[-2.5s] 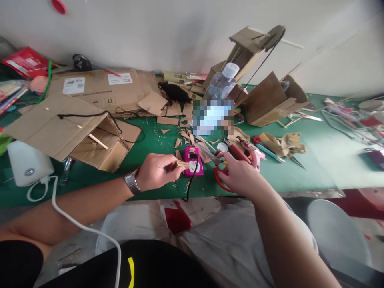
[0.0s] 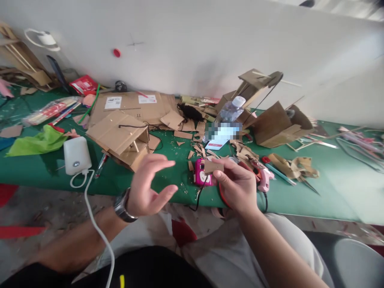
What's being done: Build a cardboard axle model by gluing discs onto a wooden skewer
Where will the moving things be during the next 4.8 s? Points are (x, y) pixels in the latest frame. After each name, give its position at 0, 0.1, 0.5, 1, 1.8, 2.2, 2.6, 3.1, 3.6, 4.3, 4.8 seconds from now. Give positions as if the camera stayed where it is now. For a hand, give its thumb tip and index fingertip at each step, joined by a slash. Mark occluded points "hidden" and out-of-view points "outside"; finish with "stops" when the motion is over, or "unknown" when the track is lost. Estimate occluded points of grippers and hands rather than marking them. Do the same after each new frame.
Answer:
cardboard box model with skewer and black string: (122, 139) (122, 139) (120, 143) (115, 159) (141, 166) (140, 169) (142, 170) (142, 170) (140, 171) (154, 165) (151, 169)
small cardboard piece: (213, 166) (212, 167) (205, 168) (201, 171) (162, 197) (168, 199) (159, 199) (147, 246) (167, 176) (157, 149) (142, 153)
left hand: (177, 183)/(173, 162) (161, 181)/(145, 164) (127, 147)/(90, 124) (76, 172)/(80, 134) (123, 182)/(124, 143) (126, 181)/(133, 150) (139, 174)/(138, 177) (129, 155)/(129, 153) (87, 131)/(103, 128) (129, 142)/(132, 130) (148, 174)/(132, 149)
right hand: (213, 169)/(209, 161) (211, 170)/(207, 162) (203, 170)/(201, 163) (200, 174)/(196, 165) (155, 209)/(153, 200) (172, 213)/(167, 195) (149, 208)/(146, 200) (144, 275)/(139, 228) (161, 183)/(158, 166) (151, 157)/(148, 149) (143, 157)/(136, 151)

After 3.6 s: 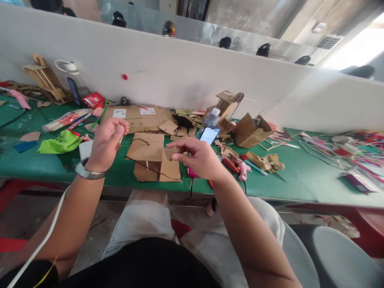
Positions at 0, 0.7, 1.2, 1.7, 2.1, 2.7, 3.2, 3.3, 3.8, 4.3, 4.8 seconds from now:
cardboard box model with skewer and black string: (150, 158) (159, 156) (158, 154) (155, 154) (148, 153) (161, 151) stops
small cardboard piece: (172, 153) (164, 138) (153, 142) (151, 137) (152, 135) (158, 135) stops
left hand: (122, 126)/(127, 126) (142, 138)/(144, 130) (157, 157)/(147, 139) (153, 151)/(148, 141) (140, 149)/(138, 129) (155, 147)/(159, 129) (157, 143)/(157, 134) (158, 143)/(156, 136) stops
right hand: (168, 156)/(166, 148) (161, 142)/(158, 139) (154, 144)/(149, 141) (152, 141)/(149, 139) (148, 137)/(151, 135) (156, 136)/(156, 133) (152, 141)/(151, 135) (152, 142)/(150, 133) (153, 138)/(151, 130) (152, 138)/(149, 132) (156, 138)/(152, 134)

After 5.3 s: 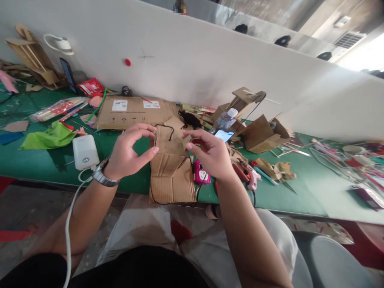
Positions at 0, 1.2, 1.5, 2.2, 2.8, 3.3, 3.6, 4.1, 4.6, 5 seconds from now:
cardboard box model with skewer and black string: (170, 163) (170, 163) (170, 163) (170, 163) (170, 163) (170, 163) (170, 163) (168, 162) (152, 155) (143, 138)
small cardboard piece: (187, 142) (181, 145) (181, 146) (181, 143) (181, 144) (181, 145) (181, 145) (180, 143) (160, 128) (175, 132)
small cardboard piece: (155, 141) (155, 141) (155, 141) (154, 139) (153, 137) (152, 139) (152, 140) (150, 145) (132, 150) (121, 147)
left hand: (157, 148)/(154, 141) (156, 150)/(156, 141) (156, 149)/(156, 140) (157, 145)/(156, 137) (156, 144)/(155, 135) (156, 147)/(155, 139) (156, 147)/(156, 141) (155, 152)/(150, 145) (143, 152)/(128, 150) (130, 135)/(131, 138)
right hand: (183, 143)/(182, 135) (176, 153)/(178, 138) (177, 152)/(177, 138) (177, 150)/(176, 137) (176, 150)/(176, 138) (176, 151)/(176, 138) (176, 152)/(176, 139) (178, 150)/(178, 133) (157, 135)/(158, 123) (171, 138)/(173, 128)

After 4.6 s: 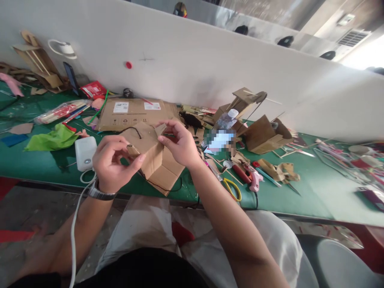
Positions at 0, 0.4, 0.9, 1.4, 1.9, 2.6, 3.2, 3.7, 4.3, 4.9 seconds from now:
cardboard box model with skewer and black string: (153, 156) (144, 139) stops
small cardboard piece: (161, 130) (176, 133) (176, 162) (210, 157) hidden hidden hidden hidden hidden hidden
small cardboard piece: (133, 151) (122, 149) (113, 166) (190, 150) (182, 156) (184, 156) (184, 156) (188, 160) (194, 166) (194, 160)
narrow cardboard strip: hidden hidden hidden (188, 138) (188, 138) (182, 138) (181, 138) (199, 150) (214, 161) (207, 164)
left hand: (143, 153)/(129, 151) (131, 137)/(132, 139) (116, 151)/(124, 147) (192, 153)/(192, 152) (181, 156)/(179, 150) (185, 156)/(182, 152) (185, 157)/(182, 153) (197, 159)/(191, 141) (199, 172)/(195, 162) (198, 165)/(201, 154)
right hand: (157, 136)/(158, 125) (171, 139)/(174, 130) (179, 166)/(172, 161) (209, 161)/(206, 152) (195, 152)/(191, 151) (180, 143)/(182, 138) (179, 142)/(181, 138) (195, 156)/(204, 157) (202, 163)/(203, 158) (202, 165)/(198, 159)

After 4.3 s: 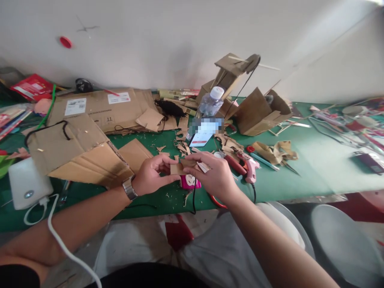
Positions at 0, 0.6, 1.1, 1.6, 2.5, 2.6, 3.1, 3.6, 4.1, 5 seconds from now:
small cardboard piece: (176, 169) (174, 163) (173, 163) (173, 164) (165, 156) (165, 156) hidden hidden hidden hidden
narrow cardboard strip: (195, 165) (185, 172) (184, 178) (182, 180) hidden hidden (150, 138) stops
wide rectangular cardboard piece: hidden hidden hidden hidden (203, 164) (203, 164) (201, 162) (202, 163) (209, 157) (174, 159)
left hand: (180, 179)/(175, 165) (177, 172)/(180, 155) (177, 175)/(181, 163) (175, 174)/(179, 164) (157, 145)/(153, 136) (156, 146)/(153, 135) (158, 149)/(161, 143) (159, 151)/(161, 147) (162, 152)/(163, 151) (175, 165)/(169, 160)
right hand: (184, 166)/(184, 160) (181, 171)/(176, 164) (183, 170)/(173, 165) (180, 172)/(172, 167) (255, 140)/(254, 142) unknown

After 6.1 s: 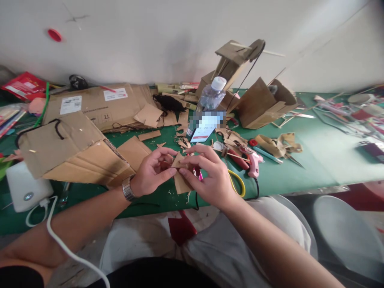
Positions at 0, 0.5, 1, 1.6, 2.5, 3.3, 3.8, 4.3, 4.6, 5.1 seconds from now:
left hand: (177, 168)/(177, 154) (174, 167)/(178, 155) (174, 166)/(175, 158) (174, 167)/(174, 159) (174, 167)/(173, 160) (175, 169)/(174, 159) (175, 168)/(175, 158) (175, 167)/(172, 160) stops
right hand: (183, 167)/(181, 165) (185, 168)/(179, 162) (184, 172)/(174, 167) (183, 173)/(174, 170) stops

